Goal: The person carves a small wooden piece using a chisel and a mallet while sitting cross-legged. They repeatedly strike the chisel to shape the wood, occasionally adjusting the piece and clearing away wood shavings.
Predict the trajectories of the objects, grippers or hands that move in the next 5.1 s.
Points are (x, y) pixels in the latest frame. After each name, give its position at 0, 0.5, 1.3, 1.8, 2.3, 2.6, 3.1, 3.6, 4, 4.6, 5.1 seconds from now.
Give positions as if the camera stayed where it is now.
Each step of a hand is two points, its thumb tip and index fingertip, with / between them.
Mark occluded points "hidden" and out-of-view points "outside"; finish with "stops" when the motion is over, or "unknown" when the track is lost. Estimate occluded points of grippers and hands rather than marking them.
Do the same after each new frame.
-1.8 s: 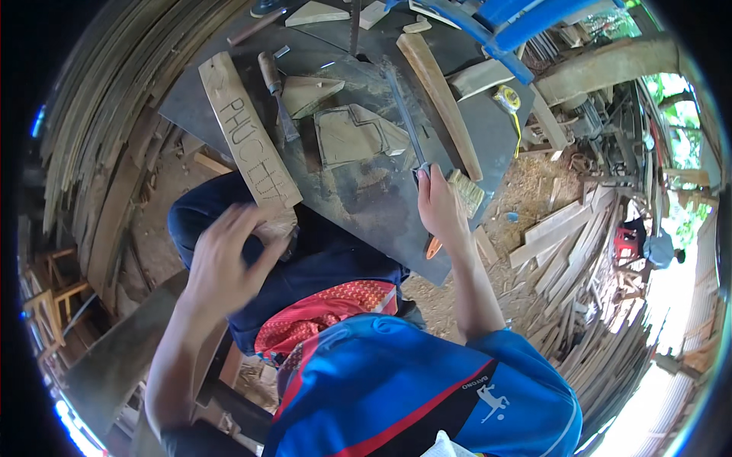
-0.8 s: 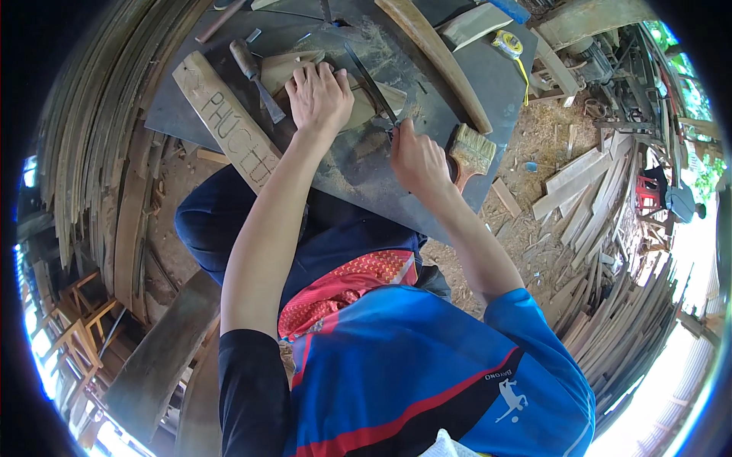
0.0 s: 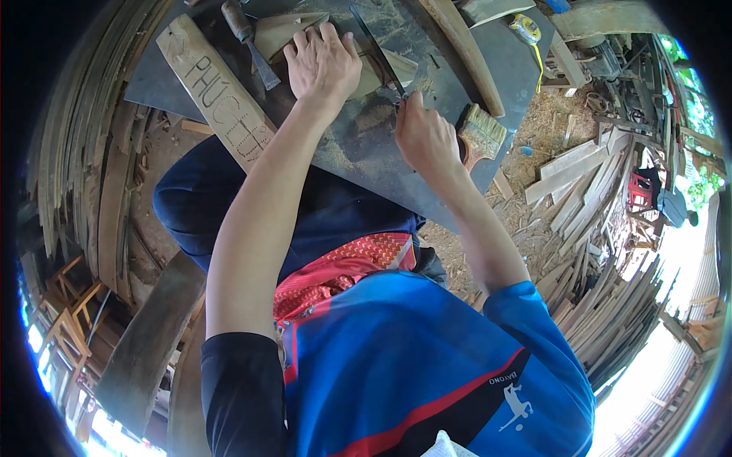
small hand saw: (382, 57) (392, 75) (399, 79) (406, 86) (402, 78) (401, 80) (405, 92) (420, 113) (415, 110) (410, 100) (390, 69)
left hand: (350, 36)/(328, 36) (345, 36)/(318, 25) (343, 32)/(316, 21) (345, 33)/(321, 26) (340, 30)/(317, 19) (346, 31)/(325, 21) (344, 30)/(320, 21) stops
right hand: (401, 109)/(416, 114) (407, 121)/(422, 127) (413, 121)/(427, 128) (420, 131)/(433, 140) (414, 114)/(428, 122) (413, 119)/(427, 127) (417, 128)/(429, 133) (442, 166)/(454, 176) (438, 160)/(451, 168) (433, 152)/(445, 160) (410, 109)/(425, 119)

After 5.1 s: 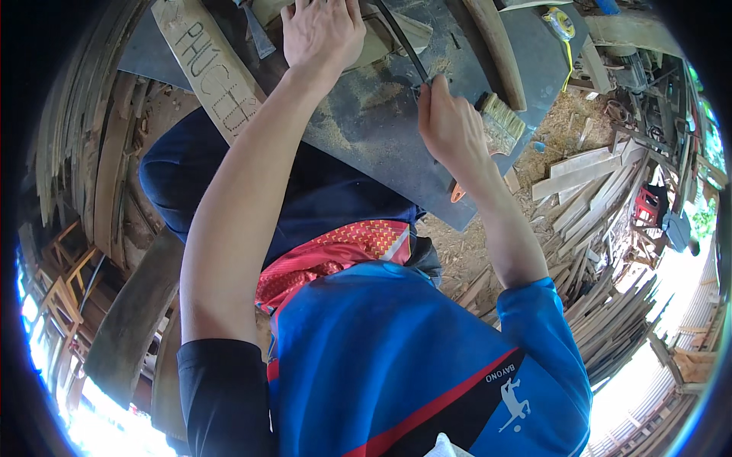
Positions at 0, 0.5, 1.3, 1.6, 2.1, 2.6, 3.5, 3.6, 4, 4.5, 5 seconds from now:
small hand saw: (405, 43) (408, 43) (391, 29) (396, 37) (402, 38) (390, 23) (253, 57) (249, 56) (247, 54) (242, 50) (250, 62)
flat wooden piece with drawn outline: (375, 40) (375, 41) (373, 45) (372, 43) (376, 43) (362, 39) (231, 83) (230, 83) (234, 82) (226, 75) (234, 89)
left hand: outside outside outside outside outside (372, 69)/outside (258, 107)/(187, 62) (262, 99)/(185, 59) (268, 94)/(190, 59) (257, 82)/(183, 60) (174, 64)/(187, 90)
right hand: (422, 90)/(438, 102) (421, 84)/(436, 94) (408, 69)/(424, 77) (406, 72)/(421, 80) (411, 81)/(427, 89) (411, 78)/(428, 85) (297, 96)/(314, 90) (297, 94)/(313, 87) (295, 91)/(317, 89) (296, 87)/(318, 87) (300, 104)/(322, 104)

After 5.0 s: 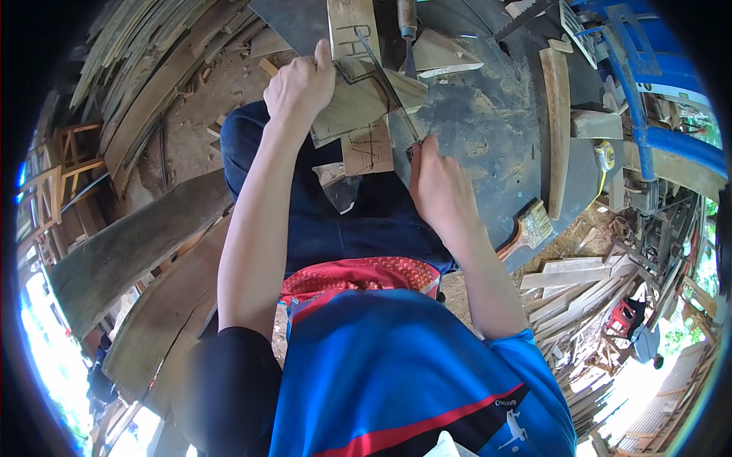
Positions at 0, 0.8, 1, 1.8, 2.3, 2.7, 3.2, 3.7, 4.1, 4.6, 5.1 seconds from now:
small hand saw: (391, 91) (388, 84) (381, 68) (404, 108) (391, 84) (394, 103) (396, 84) (403, 95) (400, 89) (408, 105) (407, 106)
flat wooden piece with drawn outline: (355, 101) (353, 94) (354, 93) (357, 94) (354, 87) (359, 90) (357, 91) (360, 87) (364, 89) (361, 87) (358, 85)
left hand: (322, 45)/(308, 73) (331, 36)/(315, 59) (337, 34)/(320, 57) (334, 32)/(320, 56) (335, 28)/(317, 46) (337, 24)/(318, 40) (336, 26)/(318, 48) (334, 25)/(320, 48) (346, 33)/(332, 55) (338, 27)/(326, 48) (333, 27)/(323, 42)
right hand: (417, 150)/(428, 157) (413, 146)/(424, 152) (408, 133)/(419, 135) (426, 169)/(437, 173) (416, 152)/(425, 158) (422, 160)/(433, 170) (418, 139)/(432, 149) (424, 157)/(436, 165) (415, 147)/(427, 157) (427, 168)/(437, 176) (420, 166)/(432, 176)

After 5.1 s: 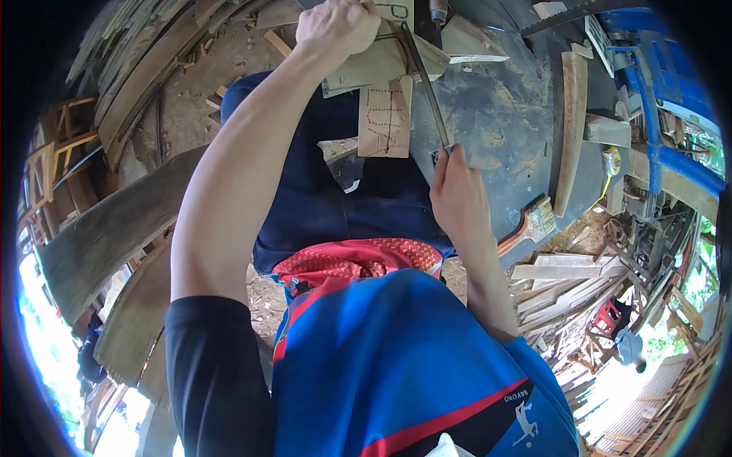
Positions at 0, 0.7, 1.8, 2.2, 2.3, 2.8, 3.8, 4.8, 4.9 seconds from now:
small hand saw: (429, 89) (415, 53) (504, 127) (501, 128) (501, 129) (484, 152) (372, 152) (430, 89) (409, 84)
flat wooden piece with drawn outline: (377, 63) (376, 54) (378, 59) (363, 80) (367, 84) (360, 64) (401, 81) (403, 61) (403, 61)
left hand: (360, 2)/(346, 16) outside/(355, 13) outside/(351, 19) (365, 20)/(333, 30) (375, 29)/(340, 30) (427, 29)/(388, 18) (422, 112)/(453, 56) (305, 40)/(310, 44) (309, 31)/(316, 43)
right hand: (437, 150)/(447, 161) (425, 112)/(436, 119) (498, 184)/(490, 202) (493, 222)/(481, 251) (493, 233)/(481, 260) (490, 225)/(487, 234) (411, 200)/(416, 204) (442, 158)/(443, 160) (420, 148)/(427, 156)

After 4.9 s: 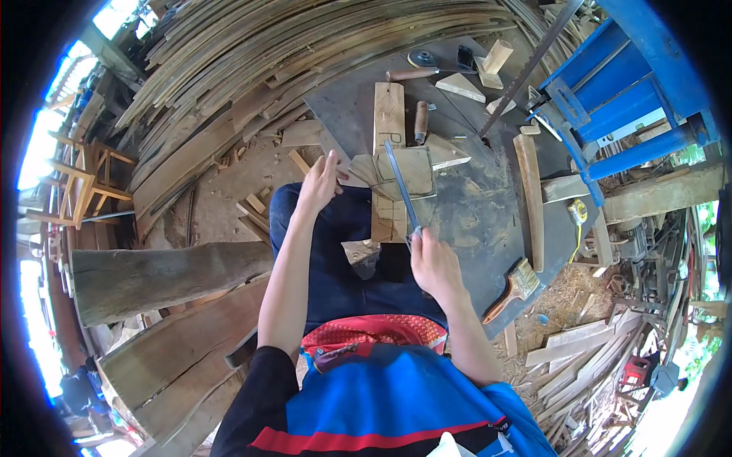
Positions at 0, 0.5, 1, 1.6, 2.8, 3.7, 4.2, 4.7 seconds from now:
small hand saw: (403, 190) (388, 183) (400, 195) (393, 182) (398, 193) (405, 189) (408, 201) (412, 200)
flat wooden piece with drawn outline: (397, 173) (406, 173) (412, 172) (412, 174) (413, 172) (423, 176) stops
left hand: (332, 152)/(336, 163) (366, 157)/(366, 165) (368, 157)/(367, 165) (370, 157)/(368, 162) (364, 149)/(363, 166) (371, 144)/(369, 166) stops
right hand: (414, 235)/(421, 242) (403, 225)/(412, 232) (418, 234)/(428, 242) (409, 221)/(420, 226) (421, 239)/(424, 237) (420, 232)/(425, 233) (425, 253)/(430, 254) (429, 250)/(434, 254)

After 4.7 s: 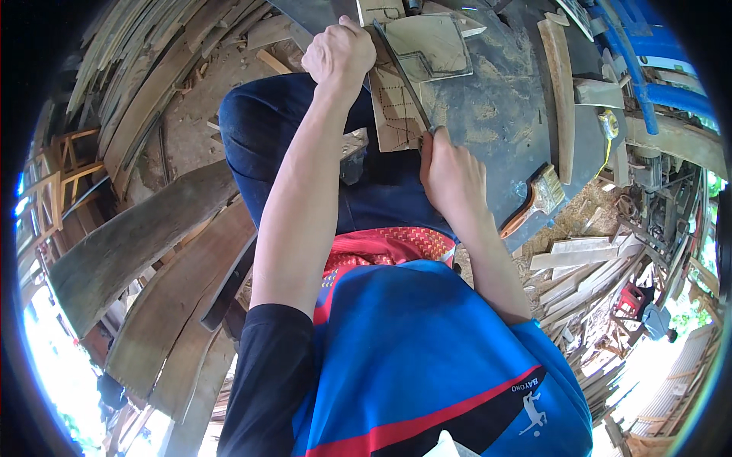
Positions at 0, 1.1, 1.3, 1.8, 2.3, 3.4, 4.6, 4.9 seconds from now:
small hand saw: (405, 80) (392, 51) (415, 89) (397, 59) (396, 56) (403, 59) (398, 74) (399, 78)
left hand: (345, 19)/(345, 42) (348, 26)/(344, 34) (352, 29)/(347, 39) (348, 27)/(343, 34) (339, 19)/(330, 35) (368, 57)/(353, 51) (369, 90)/(358, 53) (362, 91)/(354, 55)
right hand: (432, 145)/(438, 150) (410, 106)/(415, 106) (431, 148)/(439, 154) (414, 113)/(421, 114) (416, 106)/(425, 116) (435, 117)/(446, 130) (435, 124)/(448, 135) (430, 131)/(444, 143)

